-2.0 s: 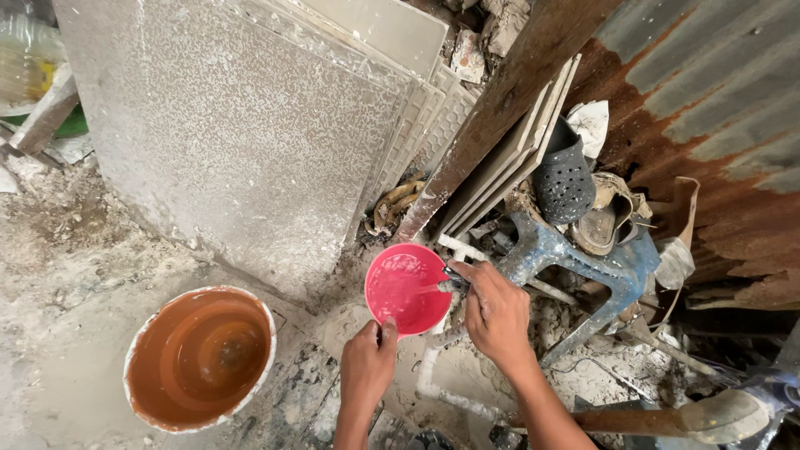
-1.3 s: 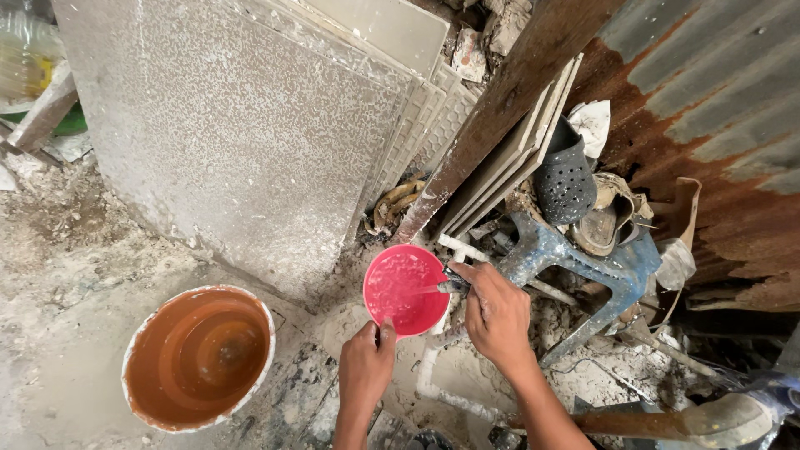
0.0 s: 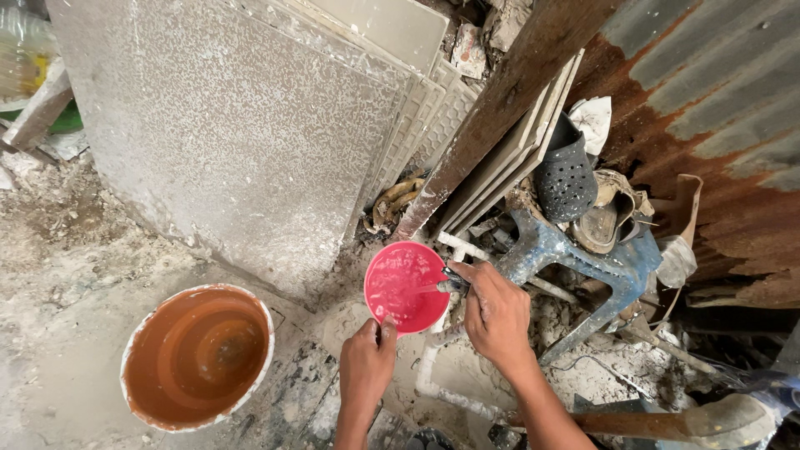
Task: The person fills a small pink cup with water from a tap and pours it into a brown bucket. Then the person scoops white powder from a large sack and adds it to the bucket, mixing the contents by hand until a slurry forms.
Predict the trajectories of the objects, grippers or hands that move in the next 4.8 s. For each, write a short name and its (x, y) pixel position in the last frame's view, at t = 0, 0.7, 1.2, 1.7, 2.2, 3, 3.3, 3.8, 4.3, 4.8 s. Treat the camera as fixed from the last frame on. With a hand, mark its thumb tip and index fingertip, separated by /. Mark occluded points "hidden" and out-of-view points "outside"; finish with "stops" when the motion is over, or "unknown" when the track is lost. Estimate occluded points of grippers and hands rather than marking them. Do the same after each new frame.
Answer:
pink plastic cup with handle: (406, 288) (399, 277) (398, 279) (422, 280) (421, 286) (417, 280) (418, 253) (344, 264) (249, 309) (237, 320)
dark tap handle: (454, 275) (446, 264) (445, 265) (467, 268) (467, 273) (468, 278) (469, 250) stops
left hand: (388, 321)/(391, 340) (381, 310)/(380, 329) (379, 312)/(380, 333) (399, 312)/(396, 326) (403, 323)/(399, 339) (401, 314)/(401, 329) (403, 281)/(403, 296) (337, 295)/(339, 307) (266, 333)/(261, 351) (261, 331)/(251, 349)
right hand: (479, 285)/(457, 264) (468, 273)/(447, 250) (467, 276)/(447, 254) (490, 278)/(471, 255) (497, 289)/(474, 263) (493, 287)/(469, 294) (488, 261)/(475, 269) (426, 304)/(420, 306) (305, 314)/(310, 307) (306, 313)/(307, 308)

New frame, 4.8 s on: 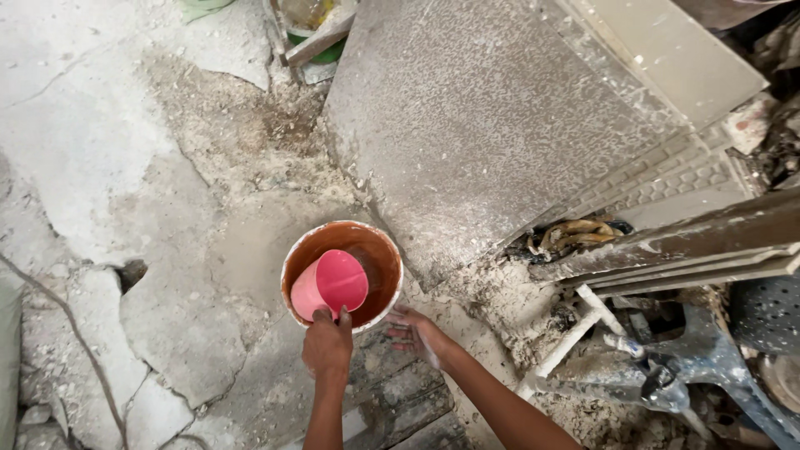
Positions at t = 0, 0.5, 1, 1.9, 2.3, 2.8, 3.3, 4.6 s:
pink plastic cup with handle: (330, 284) (319, 281) (449, 276) (571, 339) (563, 329) (560, 326) (549, 321) (548, 320)
dark tap handle: (628, 346) (628, 346) (628, 346) (617, 341) (611, 341) (610, 342) (613, 343) (617, 344)
left hand: (346, 307)/(328, 319) (337, 318)/(325, 312) (432, 316)/(422, 316) (540, 367)/(517, 375) (531, 352)/(512, 365) (527, 348)/(505, 360) (514, 347)/(501, 364) (516, 348)/(500, 361)
right hand: (394, 313)/(394, 305) (453, 328)/(445, 309) (667, 430)/(668, 391) (635, 348)/(636, 330) (661, 364)/(647, 333) (661, 369)/(640, 337) stops

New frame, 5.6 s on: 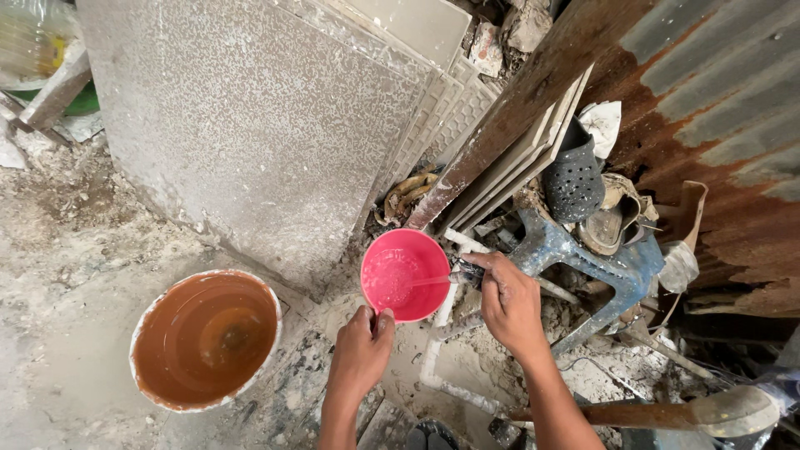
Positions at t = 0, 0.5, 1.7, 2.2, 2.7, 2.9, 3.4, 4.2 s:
pink plastic cup with handle: (405, 275) (405, 276) (401, 277) (370, 276) (222, 316) (147, 358) (116, 357) outside
left hand: (386, 313)/(384, 332) (386, 315)/(385, 332) (383, 315)/(384, 333) (359, 316)/(351, 333) (241, 349)/(235, 364) (190, 378)/(179, 395) (174, 378)/(157, 388) (397, 30)/outside
right hand: (493, 276)/(469, 256) (494, 277)/(470, 256) (504, 295)/(482, 303) (514, 280)/(491, 289) (302, 324)/(293, 319) (270, 342)/(269, 326) (299, 298)/(302, 294) (438, 322)/(425, 310)

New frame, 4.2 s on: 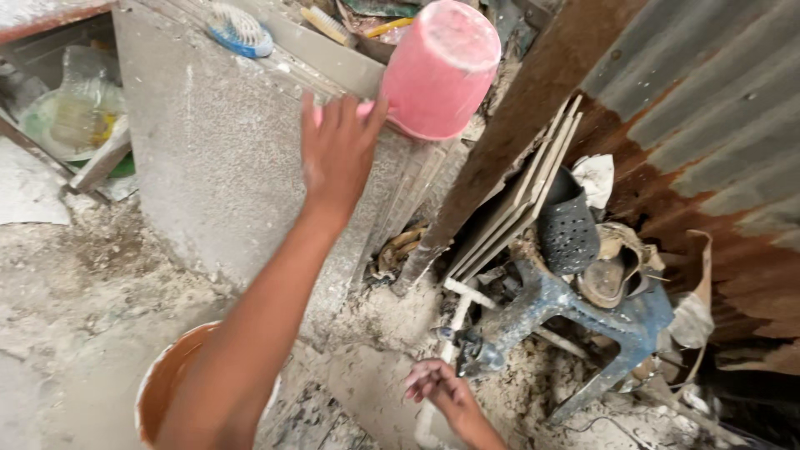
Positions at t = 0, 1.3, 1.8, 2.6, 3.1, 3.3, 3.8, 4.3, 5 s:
pink plastic cup with handle: (440, 70) (425, 60) (425, 60) hidden hidden hidden hidden hidden hidden
brown bucket with white-crusted rim: (200, 390) outside outside hidden hidden hidden hidden outside outside
left hand: (369, 119)/(388, 80) outside unknown
right hand: (426, 384)/(415, 370) (90, 399)/(137, 395) unknown

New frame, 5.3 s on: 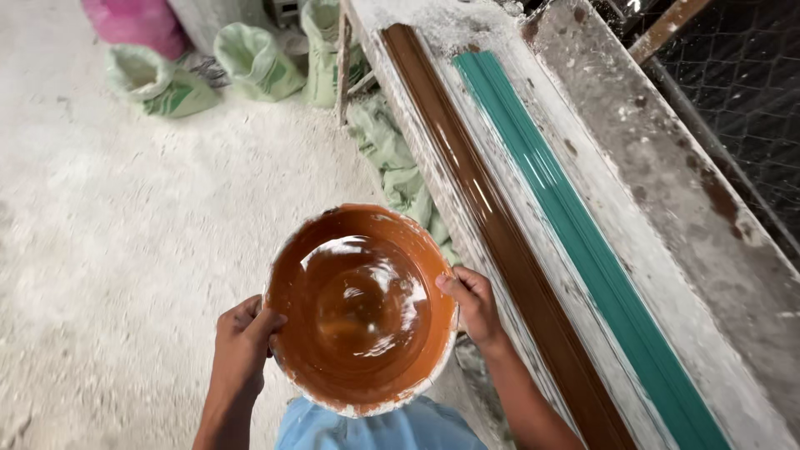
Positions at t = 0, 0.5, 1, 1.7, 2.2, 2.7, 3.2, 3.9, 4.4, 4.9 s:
brown bucket with white-crusted rim: (362, 309) (368, 104) (442, 20) outside outside stops
open pale green sack of white powder: (158, 81) (158, 81) (158, 81) (158, 81) (158, 81) (158, 81) (158, 81) (154, 73) (186, 47) outside
left hand: (277, 315)/(278, 327) (308, 78)/(308, 86) outside outside outside outside (95, 23)/(89, 37) (98, 20)/(96, 33) (112, 3)/(115, 10) outside
right hand: (443, 281)/(451, 297) (432, 116)/(433, 131) (488, 49)/(482, 58) (512, 29)/(503, 35) (494, 25)/(497, 30) outside (173, 64)/(183, 71) (178, 58)/(196, 59) (233, 35)/(253, 40) outside

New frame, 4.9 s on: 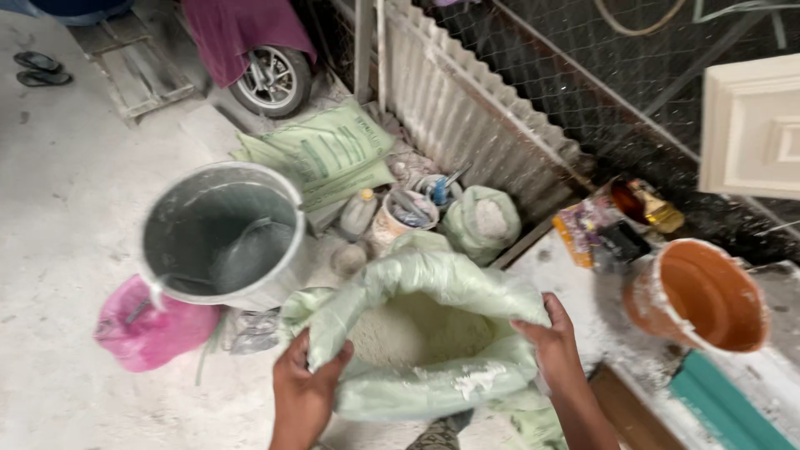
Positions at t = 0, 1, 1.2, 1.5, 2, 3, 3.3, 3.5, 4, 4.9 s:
open pale green sack of white powder: (422, 331) (597, 270) (583, 283) (585, 285) (612, 263) (612, 263) (612, 263) (612, 263) (612, 263) (563, 282)
left hand: (344, 350)/(338, 331) (592, 310)/(584, 296) (571, 319)/(559, 311) (542, 322)/(512, 329) (636, 292)/(631, 266) (611, 313)/(603, 291) (518, 345)/(506, 327) (514, 340)/(497, 324) (559, 286)/(517, 288) (497, 301)/(503, 279)
right hand: (515, 322)/(526, 294) (636, 228)/(634, 207) (628, 243)/(623, 223) (643, 251)/(645, 237) (679, 298)/(685, 280) (622, 266)/(629, 288) (522, 399)/(522, 383) (514, 410)/(490, 372) (643, 243)/(659, 225) (602, 275)/(582, 258)

